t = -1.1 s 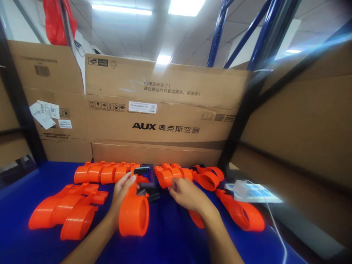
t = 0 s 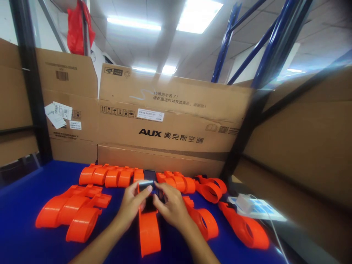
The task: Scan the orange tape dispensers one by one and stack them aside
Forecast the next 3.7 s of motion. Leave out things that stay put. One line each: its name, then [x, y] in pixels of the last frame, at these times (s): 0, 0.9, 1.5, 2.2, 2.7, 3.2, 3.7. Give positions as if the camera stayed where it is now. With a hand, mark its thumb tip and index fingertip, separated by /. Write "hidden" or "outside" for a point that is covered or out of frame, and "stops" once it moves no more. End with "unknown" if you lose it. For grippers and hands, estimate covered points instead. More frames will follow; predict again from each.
right hand: [156, 193]/[153, 184] [159, 194]/[151, 178] [160, 197]/[152, 181] [159, 195]/[155, 181] [159, 194]/[155, 185] [177, 180]/[173, 182] [181, 195]/[173, 193]

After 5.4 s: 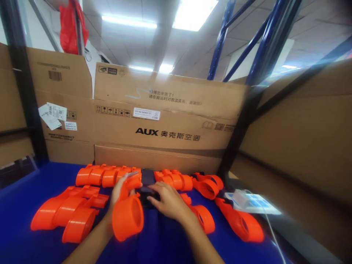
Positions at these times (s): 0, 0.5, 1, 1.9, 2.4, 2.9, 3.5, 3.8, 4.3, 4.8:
orange tape dispenser: [128, 211] [140, 230] [146, 222] [143, 205] [141, 197] [150, 189] [101, 220] [101, 217] [103, 211] [102, 209]
small metal blade: [133, 174] [149, 187] [152, 181] [138, 207] [138, 207] [138, 207] [138, 207] [138, 207] [138, 207] hidden
left hand: [130, 171]/[132, 177] [149, 187]/[150, 186] [150, 189]/[149, 179] unknown
right hand: [152, 195]/[148, 189] [153, 186]/[151, 186] [158, 181]/[156, 182] [151, 192]/[148, 189] [147, 206]/[145, 181] [151, 197]/[152, 175] [170, 179]/[162, 173] [174, 178]/[166, 172] [211, 179]/[213, 176] [205, 184]/[208, 180]

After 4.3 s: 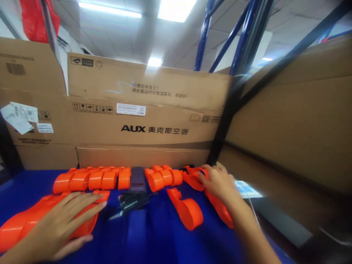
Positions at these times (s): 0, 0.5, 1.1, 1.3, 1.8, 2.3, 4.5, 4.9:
orange tape dispenser: [194, 180] [192, 180] [188, 163] [164, 165] [131, 207] [133, 214] hidden [138, 223]
black roller: hidden hidden hidden hidden [127, 174] [134, 174] hidden [136, 180]
left hand: [87, 228]/[103, 205] [142, 193]/[147, 185] [131, 185]/[132, 181] [132, 185]/[133, 173] [126, 181]/[128, 179] [130, 183]/[133, 177] unknown
right hand: [199, 171]/[201, 168] [194, 176]/[197, 172] [190, 159]/[197, 161] [170, 164]/[180, 166] [140, 187]/[147, 196] [143, 186]/[144, 189] [143, 187]/[142, 183] [144, 189]/[142, 174]

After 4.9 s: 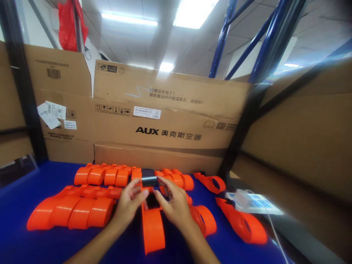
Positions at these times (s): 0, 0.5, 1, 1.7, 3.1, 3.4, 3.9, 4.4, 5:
orange tape dispenser: [152, 222] [146, 231] [144, 223] [145, 226] [144, 234] [142, 234] [135, 229] [137, 231] [139, 234]
black roller: [149, 180] [145, 186] [142, 181] [142, 185] [144, 187] [144, 188] [139, 184] [141, 185] [146, 189]
left hand: [147, 189]/[145, 181] [147, 188]/[149, 192] [143, 183]/[145, 185] [146, 187]/[146, 184] [148, 190]/[150, 187] [145, 189]/[149, 186] [140, 184]/[142, 184] [142, 186]/[143, 187] [147, 190]/[148, 184]
right hand: [157, 190]/[156, 176] [155, 194]/[152, 186] [156, 194]/[149, 181] [157, 195]/[150, 184] [156, 196]/[152, 187] [158, 194]/[153, 187] [171, 188]/[168, 189] [172, 184]/[168, 184] [154, 197]/[149, 186]

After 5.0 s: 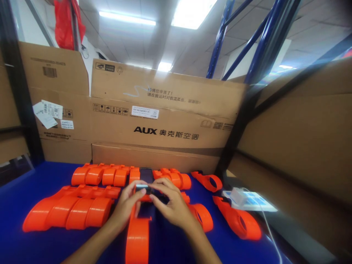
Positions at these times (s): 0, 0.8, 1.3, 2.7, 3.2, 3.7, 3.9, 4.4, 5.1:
orange tape dispenser: [137, 233] [136, 226] [137, 228] [127, 222] [119, 214] [139, 197] [140, 194] [197, 167] [198, 189]
black roller: [144, 188] [167, 191] hidden hidden hidden hidden hidden hidden hidden
small metal blade: hidden [138, 181] [140, 182] [163, 176] [142, 194] hidden hidden hidden hidden
left hand: [145, 189]/[146, 184] [140, 183]/[142, 183] [141, 185]/[143, 181] [133, 183]/[135, 174] [123, 176]/[128, 185] [127, 177]/[123, 170] [127, 177]/[122, 169] [128, 178]/[128, 170] [130, 179]/[131, 174]
right hand: [153, 196]/[147, 186] [170, 190]/[168, 189] [173, 184]/[169, 183] [168, 178]/[166, 179] [150, 193]/[147, 192] [148, 208]/[147, 183] [143, 213]/[143, 184] [199, 167]/[201, 161] [207, 169]/[207, 171]

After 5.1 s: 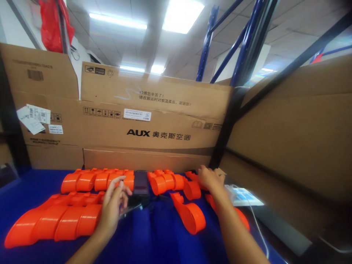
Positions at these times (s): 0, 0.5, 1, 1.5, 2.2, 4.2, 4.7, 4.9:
orange tape dispenser: [202, 181] [196, 178] [194, 165] [146, 181] [128, 214] [117, 223] stops
left hand: [123, 182]/[125, 177] [126, 183]/[128, 180] [128, 184]/[130, 182] [138, 187]/[139, 179] [129, 184]/[129, 182] [123, 179]/[131, 186] unknown
right hand: [199, 168]/[200, 170] [196, 173]/[200, 174] [195, 160]/[198, 158] [157, 175]/[162, 173] [145, 183]/[147, 187] [166, 187]/[162, 183] [169, 208]/[166, 209] [167, 204]/[165, 203]

